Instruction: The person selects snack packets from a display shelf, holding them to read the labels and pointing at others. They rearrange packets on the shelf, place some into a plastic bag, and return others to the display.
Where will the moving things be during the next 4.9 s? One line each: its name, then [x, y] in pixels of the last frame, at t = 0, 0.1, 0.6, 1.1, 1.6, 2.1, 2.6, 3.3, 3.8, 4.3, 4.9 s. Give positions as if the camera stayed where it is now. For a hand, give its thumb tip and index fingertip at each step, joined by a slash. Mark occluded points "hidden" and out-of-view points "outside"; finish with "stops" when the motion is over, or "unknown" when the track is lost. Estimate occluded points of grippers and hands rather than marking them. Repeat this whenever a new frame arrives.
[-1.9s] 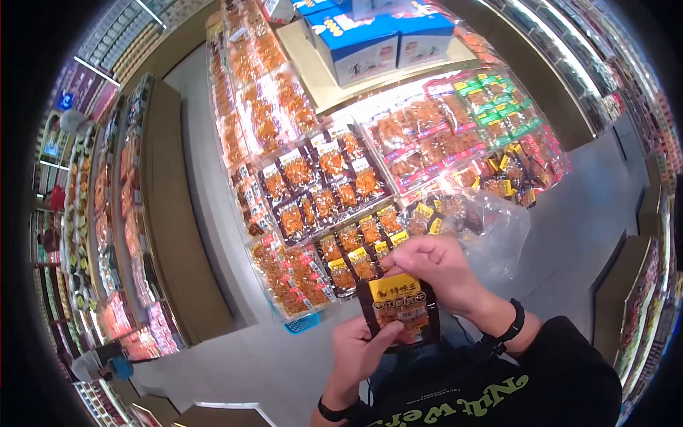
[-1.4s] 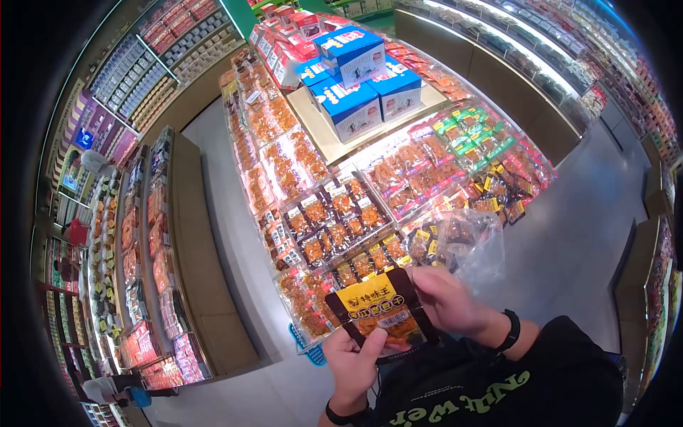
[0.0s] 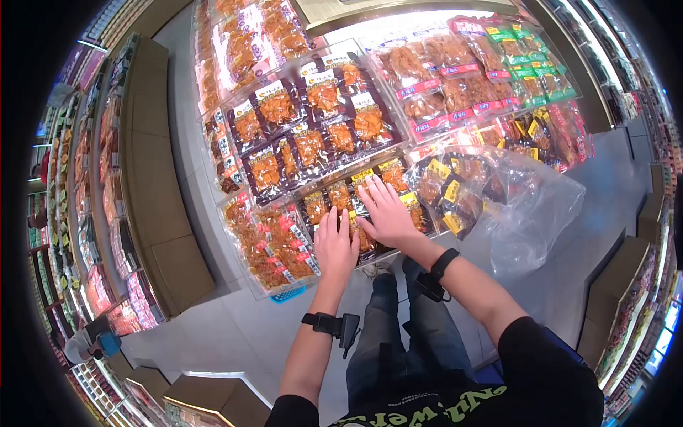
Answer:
clear plastic bag of snacks: [499, 201] [499, 201] [499, 201] [499, 201] [469, 188] [485, 188] [499, 205] [544, 236] [544, 236] [544, 236] [503, 205]
black and yellow snack packet: hidden hidden hidden hidden hidden hidden hidden hidden hidden [626, 207] [562, 135]
left hand: [355, 233]/[344, 214] [356, 235]/[345, 214] [357, 268]/[348, 250] outside/[541, 404] unknown
right hand: [360, 216]/[364, 187] [360, 212]/[362, 184] [381, 230]/[377, 208] [550, 242]/[545, 239] [453, 190]/[457, 180] [425, 205]/[421, 192] [528, 183]/[521, 168] unknown

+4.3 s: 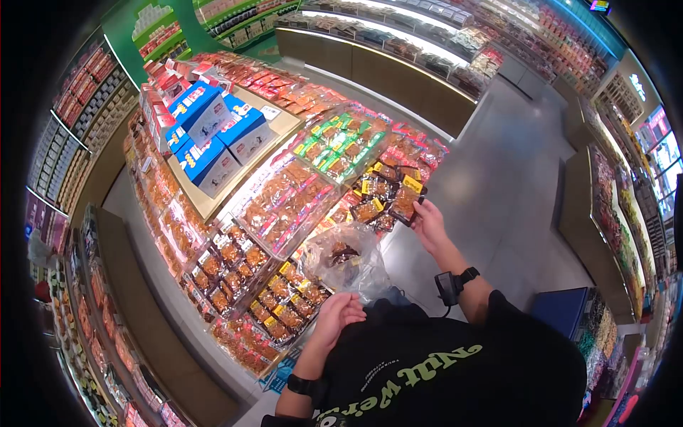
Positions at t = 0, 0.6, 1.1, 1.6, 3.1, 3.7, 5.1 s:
clear plastic bag of snacks: [347, 262] [347, 258] [342, 261] [335, 257] [322, 265] stops
black and yellow snack packet: [407, 201] [395, 169] [390, 166] [390, 166] hidden hidden hidden
black and yellow snack packet: hidden hidden hidden hidden [241, 349] [258, 337] [289, 317]
left hand: [345, 295]/[358, 297] [346, 262]/[338, 257] [341, 250]/[333, 245] [353, 252]/[349, 248] [261, 378]/[252, 369] [276, 349]/[274, 341] [304, 339]/[286, 332]
right hand: [415, 205]/[412, 203] [404, 171]/[402, 174] [416, 219]/[413, 222] [390, 259]/[384, 267] [200, 346]/[202, 359] [259, 334]/[256, 333] [305, 314]/[289, 308]

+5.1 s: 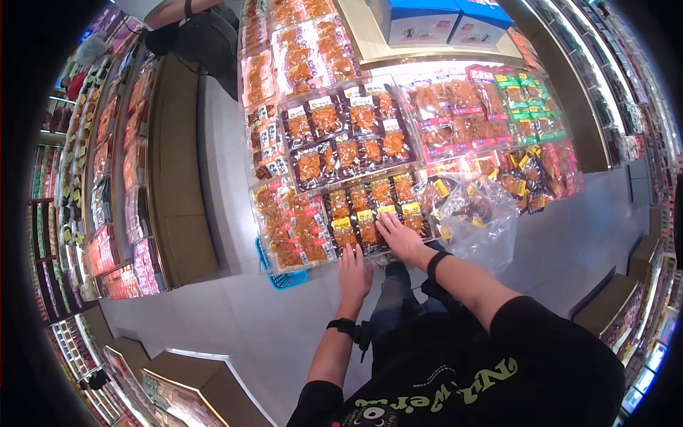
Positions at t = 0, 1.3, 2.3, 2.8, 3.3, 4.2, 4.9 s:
clear plastic bag of snacks: [472, 217] [472, 217] [467, 211] [462, 203] [476, 211] [508, 227] [615, 260]
black and yellow snack packet: [368, 230] [389, 227] stops
black and yellow snack packet: hidden hidden hidden hidden hidden [474, 211] [560, 265]
left hand: [370, 265]/[356, 245] [350, 271]/[342, 257] [371, 338]/[363, 333] [341, 331]/[335, 323] [295, 329]/[293, 321] [307, 273]/[303, 265] [346, 253]/[343, 240]
right hand: [392, 240]/[378, 221] [496, 307]/[497, 310] [436, 199]/[437, 196] [426, 201]/[423, 194] [419, 206]/[417, 188] [495, 209]/[494, 204] [576, 256]/[564, 247]

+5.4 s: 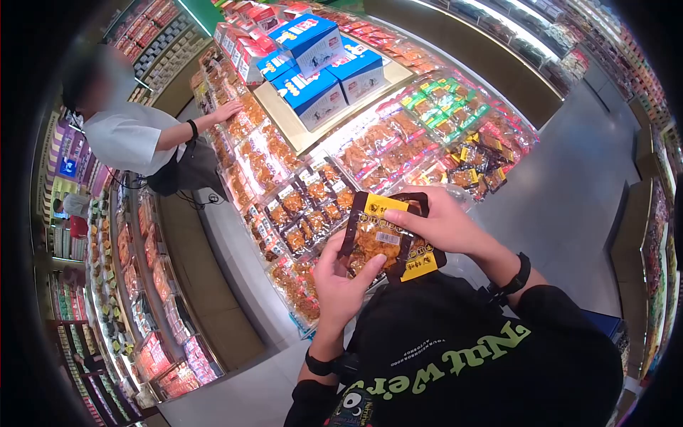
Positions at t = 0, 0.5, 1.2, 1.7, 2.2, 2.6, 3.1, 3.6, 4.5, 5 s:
black and yellow snack packet: [377, 237] [327, 246] [294, 253] [304, 245] [313, 245] [340, 285] [349, 309] [341, 329] [343, 322] [341, 315]
black and yellow snack packet: [416, 256] [378, 235] [330, 242] [393, 164] [375, 192] [349, 270] [375, 255] [371, 230] [374, 227] [373, 224]
left hand: [381, 260]/[362, 230] [330, 266]/[313, 251] [312, 269]/[307, 251] [306, 259]/[301, 245] [312, 257]/[289, 238] [330, 283]/[335, 270] [348, 311]/[354, 307] [339, 333]/[345, 328] [340, 324]/[346, 320] [345, 324]/[344, 316]
right hand: [389, 220]/[387, 213] [366, 216]/[354, 207] [363, 269]/[344, 273] [412, 166]/[409, 154] [390, 205]/[387, 180] [381, 285]/[355, 281] [389, 267]/[373, 262] [381, 240]/[365, 230] [376, 249]/[370, 233] [376, 246]/[373, 238]

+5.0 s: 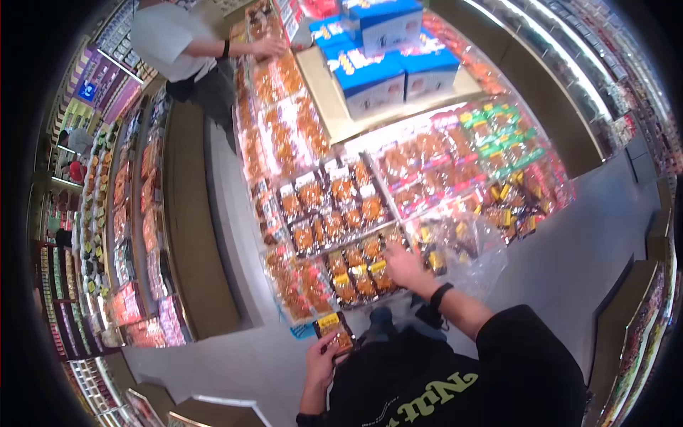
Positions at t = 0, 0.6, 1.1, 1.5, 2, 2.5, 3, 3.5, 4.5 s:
black and yellow snack packet: [335, 333] [354, 286] [336, 273] [380, 267] [332, 297] [327, 298] [379, 290] [390, 272] [382, 275]
left hand: [337, 345]/[338, 334] [357, 312]/[326, 273] [324, 317]/[294, 257] unknown
right hand: [390, 265]/[388, 256] [361, 304]/[357, 291] [354, 299]/[354, 277] [395, 287]/[391, 260] [353, 332]/[336, 300] [352, 294]/[354, 276] [393, 295]/[392, 290] [415, 312]/[414, 291] [477, 303]/[466, 294]

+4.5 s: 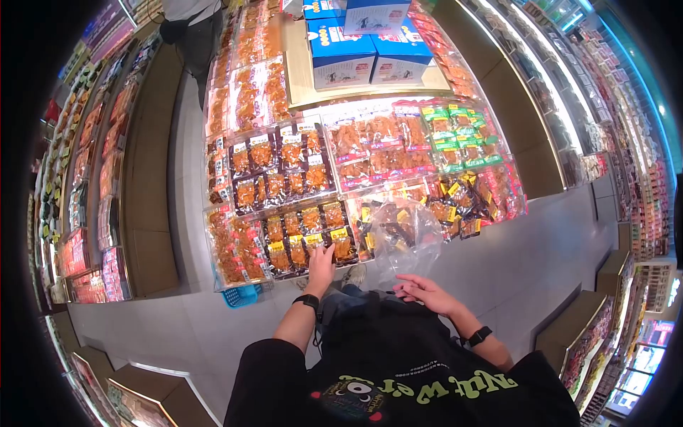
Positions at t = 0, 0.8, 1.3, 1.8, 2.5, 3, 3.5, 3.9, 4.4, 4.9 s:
clear plastic bag of snacks: [401, 237] [402, 235] [409, 235] [418, 234] [392, 258] stops
black and yellow snack packet: hidden hidden hidden hidden [403, 260] [456, 293] [341, 258] [246, 214] [230, 205] [208, 174]
black and yellow snack packet: hidden hidden hidden hidden [384, 247] [434, 275] [319, 215] [227, 155] [187, 155] [186, 132]
left hand: [332, 264]/[333, 245] [269, 321]/[269, 318] unknown
right hand: [407, 286]/[397, 277] [386, 233]/[385, 215] unknown

